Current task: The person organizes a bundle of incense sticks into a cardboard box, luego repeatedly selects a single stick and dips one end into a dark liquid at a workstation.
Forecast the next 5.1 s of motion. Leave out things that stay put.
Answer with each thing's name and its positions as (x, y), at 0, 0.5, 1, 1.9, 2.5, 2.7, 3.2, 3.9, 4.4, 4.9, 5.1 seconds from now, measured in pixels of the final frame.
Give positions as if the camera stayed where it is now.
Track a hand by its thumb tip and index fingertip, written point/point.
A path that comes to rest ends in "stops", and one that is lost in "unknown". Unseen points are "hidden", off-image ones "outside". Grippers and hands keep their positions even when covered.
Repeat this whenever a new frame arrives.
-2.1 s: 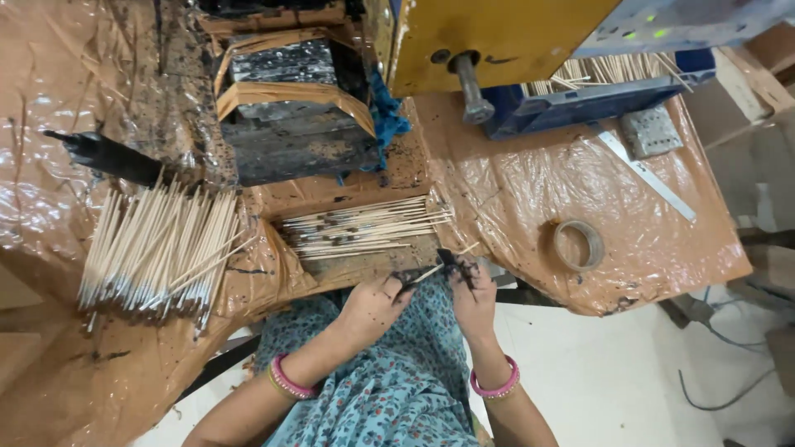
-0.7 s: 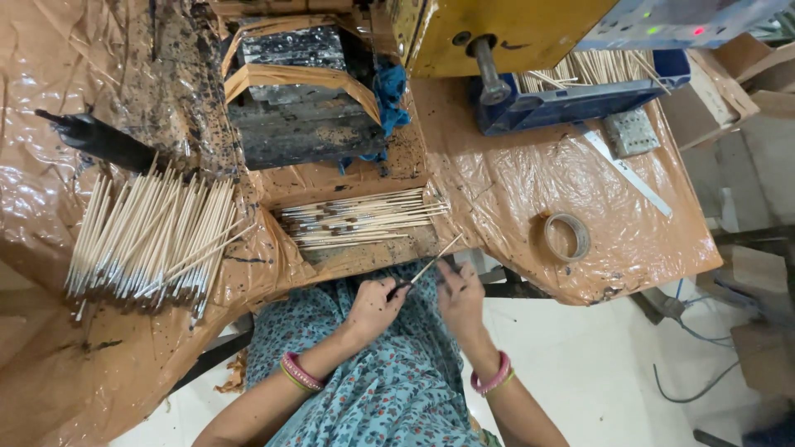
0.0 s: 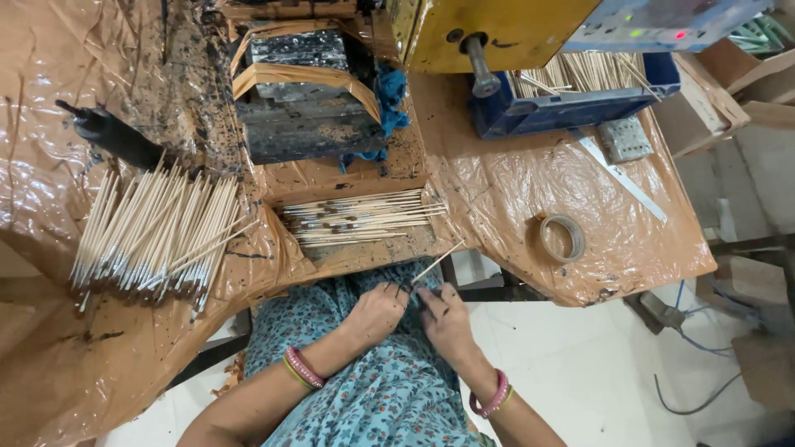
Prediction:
flat black scraper blade: (420, 292) (443, 266) (437, 277) (432, 283) (421, 287) (441, 271) (447, 256) (437, 251) (448, 268) (435, 268) (434, 249)
thin wooden stick with dark tip: hidden hidden hidden hidden hidden hidden hidden hidden hidden (403, 250) (424, 249)
left hand: (394, 307)/(398, 302) (395, 306)/(398, 299) (397, 309)/(396, 303) (405, 298)/(393, 301) (390, 306)/(391, 301) (398, 294)/(395, 292) (391, 281)/(392, 294) (186, 270)/(172, 262) (333, 254)/(333, 241) (370, 267)/(364, 248) (392, 280)/(387, 271)
right hand: (433, 304)/(428, 285) (442, 291)/(443, 272) (442, 289)/(440, 268) (438, 289)/(434, 270) (435, 292)/(432, 272) (438, 285)/(439, 265) (452, 278)/(449, 260) (448, 271)/(447, 256) (451, 282)/(453, 269) (434, 275)/(435, 262) (438, 260)/(437, 250)

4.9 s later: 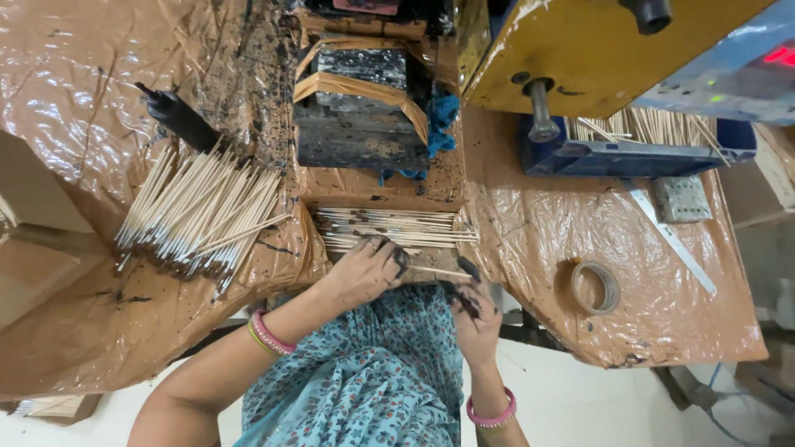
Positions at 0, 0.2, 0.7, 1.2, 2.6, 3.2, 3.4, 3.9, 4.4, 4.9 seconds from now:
flat black scraper blade: (461, 296) (464, 275) (439, 305) (463, 291) (433, 307) (438, 316) (462, 305) (471, 283) (488, 263) (497, 283)
thin wooden stick with dark tip: (432, 271) (454, 274) (458, 280) (450, 286) (457, 289) (456, 290) (455, 288) (432, 278) (330, 222) (205, 153)
left hand: (397, 281)/(394, 261) (416, 299)/(413, 288) (420, 306)/(414, 308) (420, 312)/(413, 314) (420, 314)/(414, 316) (421, 316)/(411, 314) (416, 322)/(413, 317) (377, 314)/(383, 302) (328, 251)/(331, 241) (409, 243)/(411, 235)
right hand: (459, 302)/(463, 289) (466, 287)/(466, 276) (451, 315)/(443, 297) (463, 306)/(460, 288) (453, 324)/(449, 301) (451, 323)/(450, 304) (459, 320)/(459, 299) (470, 305)/(472, 283) (491, 288)/(494, 269) (497, 301)/(502, 288)

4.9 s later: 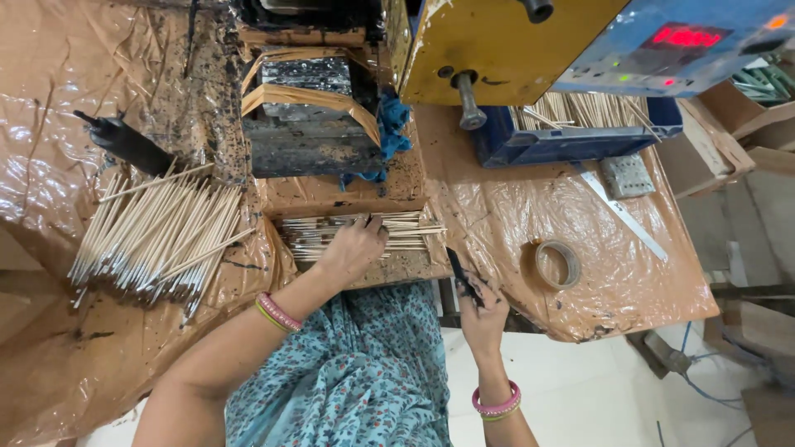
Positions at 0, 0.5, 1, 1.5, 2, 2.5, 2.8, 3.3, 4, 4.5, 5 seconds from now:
flat black scraper blade: (461, 273) (446, 265) (425, 278) (418, 300) (443, 272) (418, 306) (420, 308) (447, 267) (469, 284) (444, 257) (440, 268)
thin wooden stick with dark tip: hidden hidden hidden hidden hidden hidden hidden hidden (419, 226) (433, 268) (427, 278)
left hand: (372, 246)/(373, 238) (401, 299)/(402, 296) (396, 302)/(394, 310) (397, 303)/(393, 305) (400, 306)/(395, 308) (399, 303)/(400, 314) (397, 311)/(391, 315) (173, 275)/(167, 265) (388, 239)/(389, 233) (402, 298)/(398, 297) (396, 303)/(396, 304)
right hand: (463, 291)/(467, 278) (457, 276)/(459, 265) (439, 293)/(434, 276) (427, 314)/(423, 293) (444, 295)/(440, 275) (432, 312)/(425, 292) (434, 316)/(430, 295) (459, 288)/(458, 274) (472, 301)/(475, 288) (449, 275)/(450, 265) (447, 289)/(443, 271)

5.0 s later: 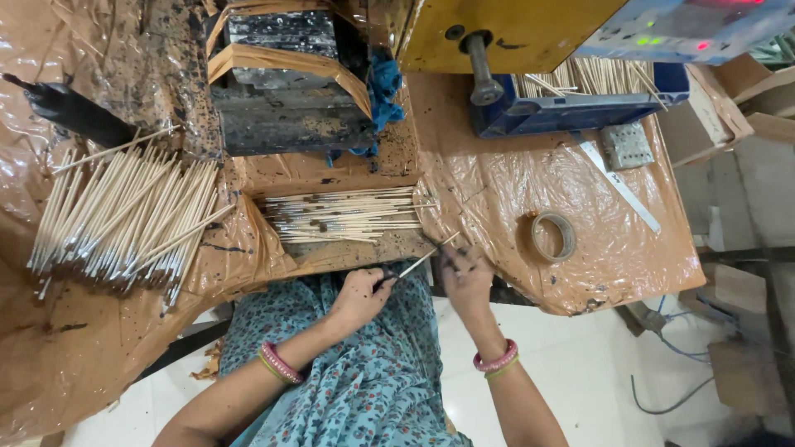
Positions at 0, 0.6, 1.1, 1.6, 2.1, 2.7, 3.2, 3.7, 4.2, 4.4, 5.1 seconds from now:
flat black scraper blade: (439, 248) (432, 277) (440, 272) (444, 254) (416, 289) (460, 253) (462, 268) (446, 248) (414, 264) (417, 281) (416, 282)
left hand: (393, 284)/(393, 285) (391, 298)/(393, 294) (397, 285)/(391, 288) (398, 285)/(396, 292) (401, 289)/(393, 293) (163, 260)/(158, 244) (338, 252)/(335, 247) (384, 284)/(382, 283) stops
right hand: (445, 269)/(442, 251) (438, 285)/(435, 269) (433, 284)/(433, 266) (450, 274)/(449, 257) (431, 294)/(426, 275) (466, 272)/(466, 256) (463, 284)/(466, 271) (450, 259)/(449, 251) (424, 282)/(421, 265) stops

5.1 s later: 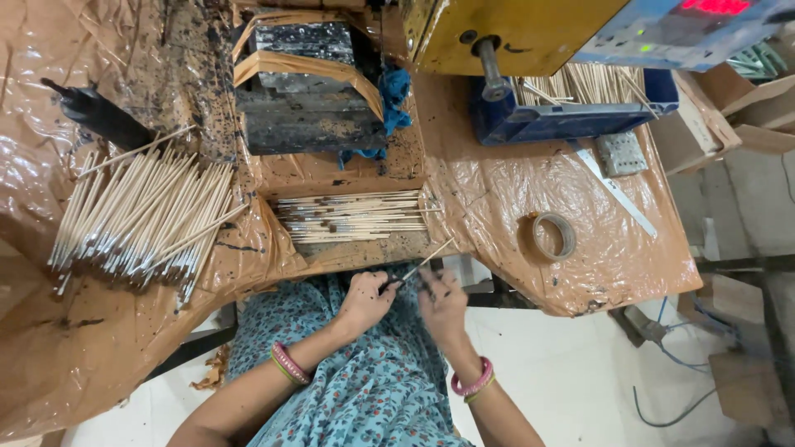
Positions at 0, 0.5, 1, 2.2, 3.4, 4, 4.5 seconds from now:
flat black scraper blade: (424, 281) (434, 264) (412, 290) (403, 283) (455, 249) (473, 251) (453, 236)
thin wooden stick with dark tip: hidden hidden hidden hidden hidden (425, 209) (439, 255)
left hand: (397, 284)/(388, 287) (399, 286)/(388, 291) (393, 292)/(390, 293) (400, 288)/(395, 289) (269, 248)/(267, 235) (404, 225)/(403, 215) (400, 276)/(400, 273)
right hand: (430, 283)/(428, 266) (433, 285)/(432, 267) (423, 295)/(421, 276) (428, 293)/(426, 273) (459, 269)/(463, 257) (468, 269)/(472, 257) (455, 249)/(453, 240)

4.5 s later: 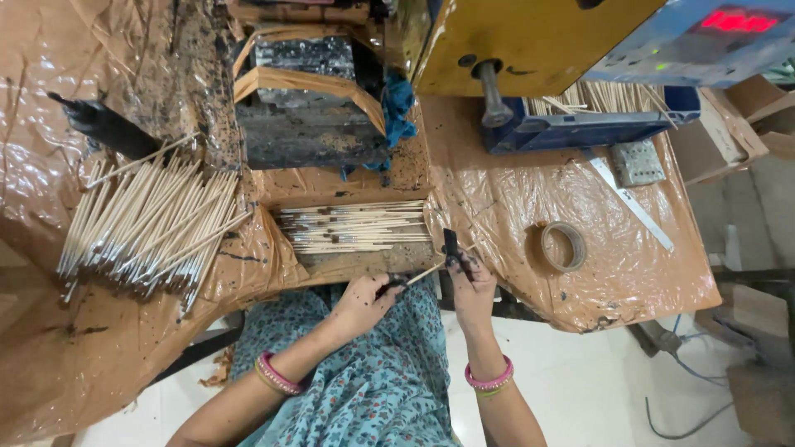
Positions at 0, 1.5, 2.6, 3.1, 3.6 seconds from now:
flat black scraper blade: (452, 247) (410, 295) (445, 266) (405, 295) (447, 250)
thin wooden stick with dark tip: (437, 267) (428, 269) (426, 269) (427, 266) (415, 268)
left hand: (397, 287)/(397, 283) (389, 300)/(386, 301) (391, 298)/(387, 299) (390, 292)/(384, 294) (392, 286)/(388, 287)
right hand: (454, 261)/(452, 251) (427, 296)/(424, 276) (442, 290)/(440, 270) (423, 295)/(419, 277) (437, 278)/(438, 263)

